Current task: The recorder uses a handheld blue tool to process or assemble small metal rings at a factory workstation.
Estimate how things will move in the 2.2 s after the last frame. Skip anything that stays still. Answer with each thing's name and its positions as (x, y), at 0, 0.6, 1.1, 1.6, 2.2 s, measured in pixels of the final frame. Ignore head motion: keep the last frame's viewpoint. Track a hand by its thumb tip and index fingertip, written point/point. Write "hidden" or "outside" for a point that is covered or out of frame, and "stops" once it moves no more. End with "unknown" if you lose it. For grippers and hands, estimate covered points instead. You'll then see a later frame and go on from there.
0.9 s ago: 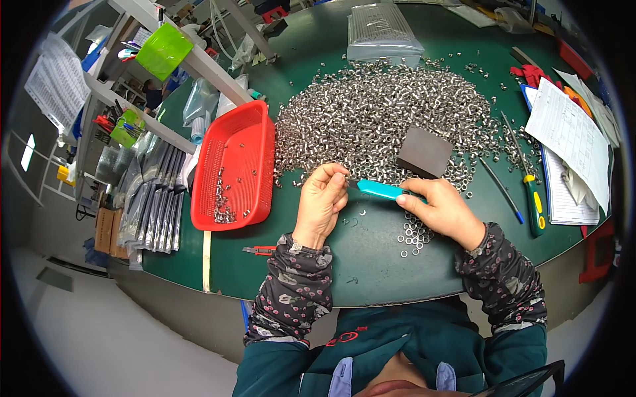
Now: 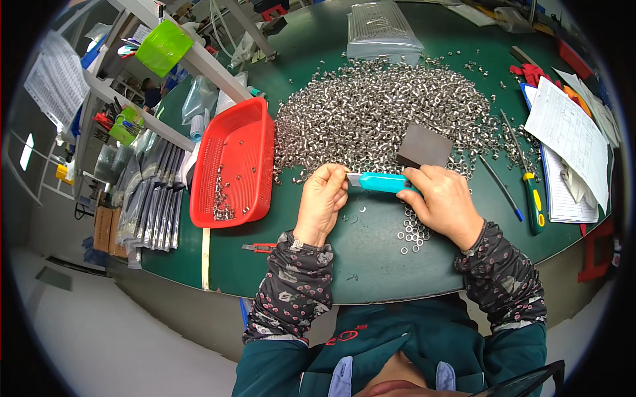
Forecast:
teal utility knife: (388, 183) (394, 201) (399, 175) (400, 168) (401, 161)
left hand: (338, 168)/(345, 170) (324, 162)/(337, 179) (323, 161)/(337, 177) (332, 167)/(343, 175) (381, 192)/(377, 187)
right hand: (403, 195)/(411, 183) (413, 209)/(415, 194) (411, 189)/(421, 176) (411, 184)/(422, 176) (412, 176)/(422, 167)

